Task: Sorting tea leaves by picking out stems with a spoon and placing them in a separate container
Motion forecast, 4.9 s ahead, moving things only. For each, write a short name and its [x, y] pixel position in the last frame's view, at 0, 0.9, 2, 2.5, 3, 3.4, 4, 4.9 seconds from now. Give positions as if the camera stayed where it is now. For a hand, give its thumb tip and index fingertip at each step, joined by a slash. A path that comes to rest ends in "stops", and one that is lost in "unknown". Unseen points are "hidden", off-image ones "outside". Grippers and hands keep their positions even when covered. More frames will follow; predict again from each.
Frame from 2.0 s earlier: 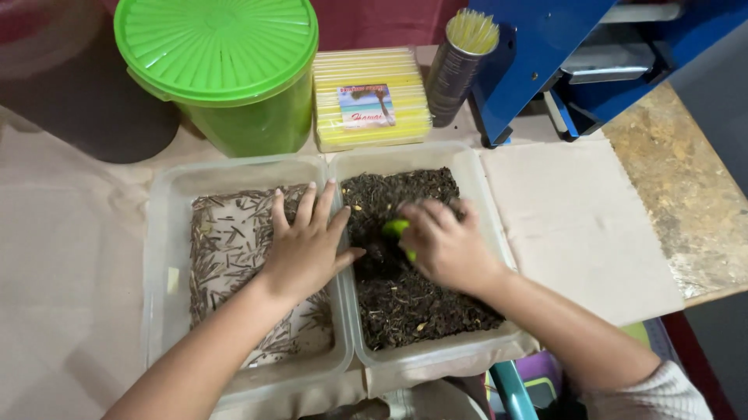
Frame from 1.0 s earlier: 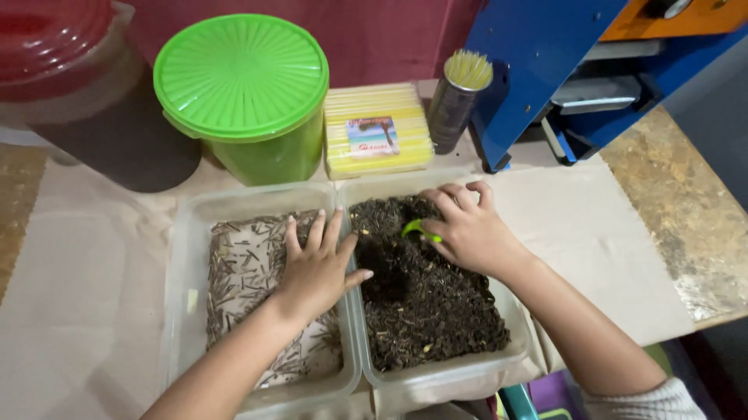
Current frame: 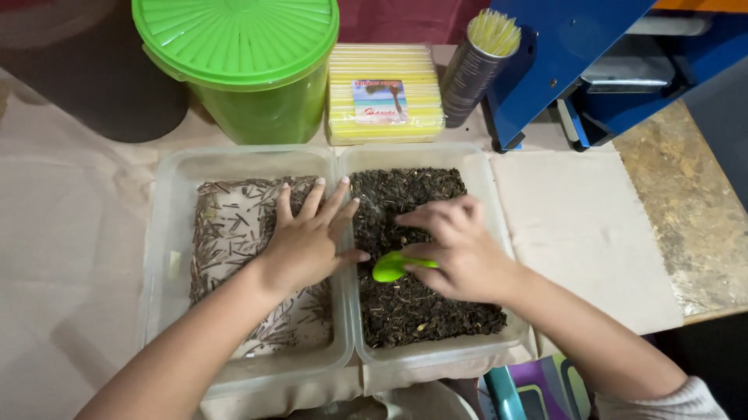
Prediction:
green plastic spoon: [400, 264] [437, 222] [375, 213] [409, 239] [449, 184] [445, 185] [441, 184] [446, 191]
right hand: [401, 266]/[408, 262] [447, 210]/[455, 201] [390, 204]/[395, 203] [419, 224]/[428, 226] [462, 176]/[471, 174] [455, 181]/[461, 180] [451, 184]/[454, 180] [463, 177]/[470, 180]

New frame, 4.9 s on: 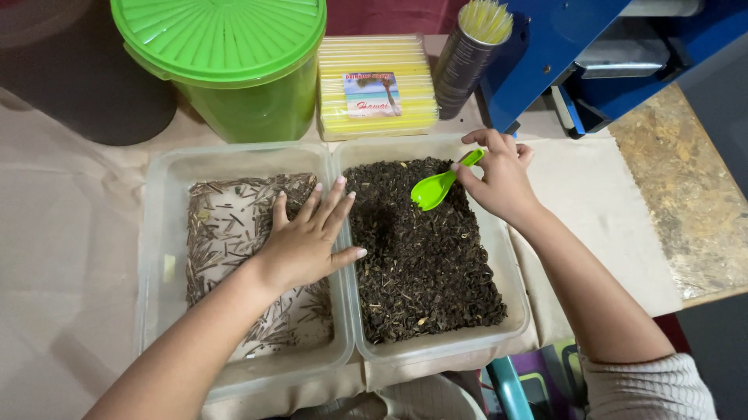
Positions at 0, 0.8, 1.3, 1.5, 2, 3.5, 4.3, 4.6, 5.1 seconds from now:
green plastic spoon: [442, 184] [426, 209] [422, 212] [428, 208] [429, 198] [390, 204] [406, 198] stops
left hand: [363, 250]/[350, 197] [381, 239]/[391, 235] [381, 237]/[380, 236] [369, 217]/[360, 218] [312, 209]/[327, 197] [318, 210]/[331, 198] [360, 233]/[371, 223] [360, 230]/[374, 224] [363, 231]/[369, 229]
right hand: [459, 170]/[466, 173] [440, 189]/[445, 192] [438, 193]/[441, 197] [446, 187]/[448, 191] [446, 182]/[450, 185] [401, 191]/[418, 195] [421, 180]/[426, 184] stops

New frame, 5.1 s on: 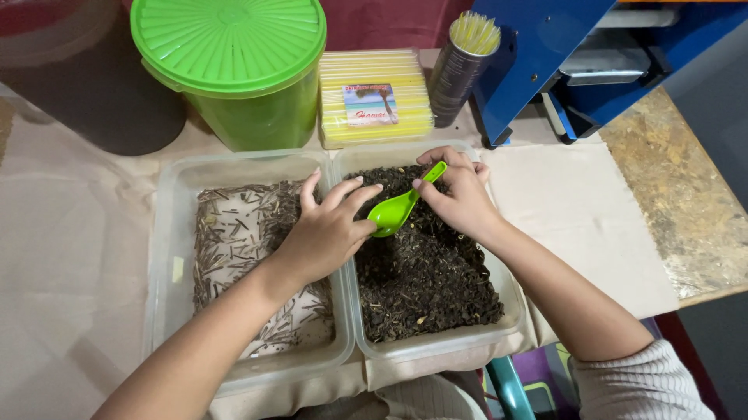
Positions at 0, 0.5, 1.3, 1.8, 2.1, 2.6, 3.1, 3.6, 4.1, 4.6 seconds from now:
green plastic spoon: [402, 205] [403, 205] [410, 179] [407, 249] [436, 212] [445, 178] [464, 220] [431, 184] [419, 251] [388, 204]
left hand: [362, 232]/[368, 230] [365, 231]/[363, 232] [314, 201]/[320, 199] [362, 228]/[353, 204] [358, 226]/[353, 200] [358, 225]/[351, 201] [360, 224]/[353, 199] [360, 227]/[352, 200] [362, 224]/[354, 197] [351, 218]/[347, 188]
right hand: [416, 186]/[422, 190] [417, 186]/[423, 189] [418, 184]/[419, 175] [408, 241]/[410, 242] [440, 215]/[446, 207] [454, 188]/[453, 177] [461, 231]/[469, 233] [437, 197]/[434, 182] [422, 240]/[426, 239] [393, 191]/[406, 186]

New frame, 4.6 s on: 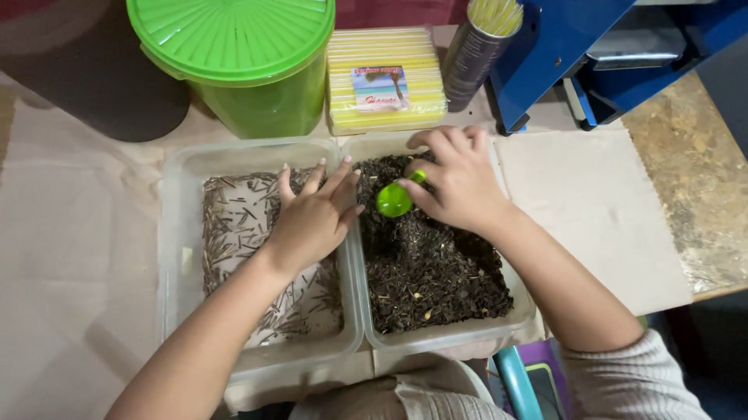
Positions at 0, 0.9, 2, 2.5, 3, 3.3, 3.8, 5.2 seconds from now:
green plastic spoon: [399, 196] [377, 184] [382, 184] [393, 185] [402, 183] [394, 155] [387, 186] [388, 187]
left hand: [360, 210]/[356, 178] [361, 207]/[355, 175] [359, 208]/[354, 177] [360, 206]/[357, 177] [367, 213]/[367, 212] [359, 196]/[355, 200] stops
right hand: [405, 182]/[418, 177] [385, 190]/[390, 181] [393, 174]/[405, 172] [407, 166]/[424, 174] [416, 156]/[426, 168] [407, 153]/[413, 147] [389, 176]/[400, 171] [396, 171]/[403, 172]

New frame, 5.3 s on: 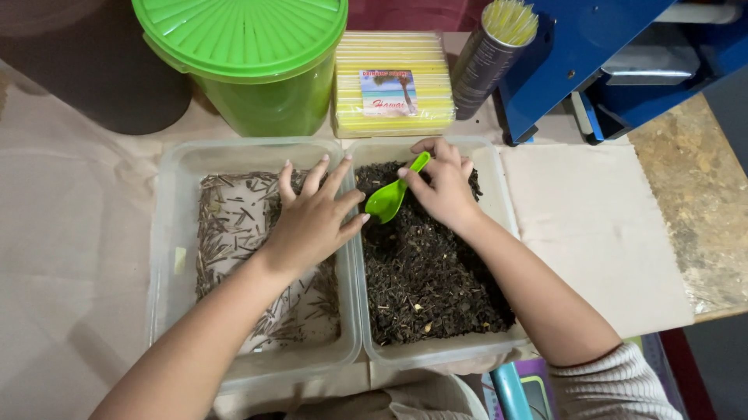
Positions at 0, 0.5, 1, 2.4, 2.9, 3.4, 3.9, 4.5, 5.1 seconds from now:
green plastic spoon: [394, 192] [394, 171] [410, 210] [417, 189] [420, 188] [411, 185] [411, 189] stops
left hand: [364, 217]/[358, 201] [363, 216]/[360, 206] [361, 217]/[357, 206] [361, 216]/[358, 206] [365, 214]/[368, 206] [379, 226]/[385, 203] [380, 226]/[387, 210] [381, 231]/[388, 224] [384, 234]/[388, 227]
right hand: [403, 175]/[410, 177] [401, 176]/[403, 166] [410, 221]/[412, 210] [428, 183]/[434, 180] [432, 170]/[434, 173] [423, 157]/[418, 163] [421, 163]/[413, 174] stops

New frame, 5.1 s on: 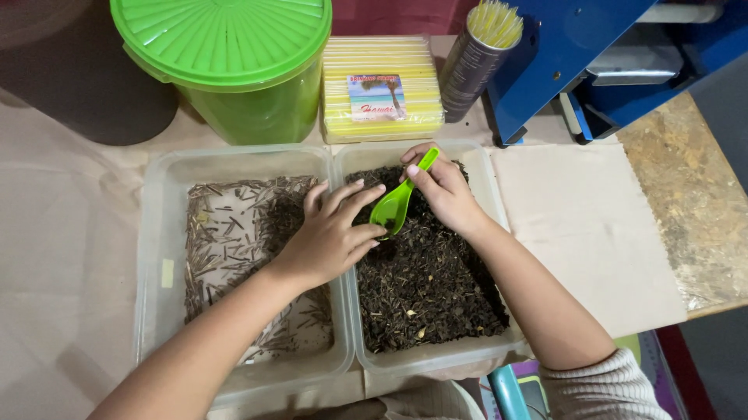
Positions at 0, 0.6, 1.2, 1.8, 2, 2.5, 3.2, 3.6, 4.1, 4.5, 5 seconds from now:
green plastic spoon: [400, 197] [392, 186] [387, 190] [393, 172] [392, 175] [386, 187] [441, 166] [433, 224] [422, 212] [458, 202] [390, 266]
left hand: [375, 241]/[378, 234] [372, 236]/[374, 234] [372, 233]/[371, 234] [377, 233]/[367, 235] [375, 230]/[367, 232] [309, 208]/[309, 191] [357, 224]/[349, 180] stops
right hand: [410, 168]/[401, 178] [406, 173]/[399, 168] [395, 189]/[397, 177] [404, 176]/[407, 166] [403, 178]/[407, 169] [392, 200]/[390, 184] [449, 179]/[448, 165] [441, 241]/[440, 226] [432, 222]/[432, 209] [460, 210]/[464, 200] [393, 269]/[395, 268]

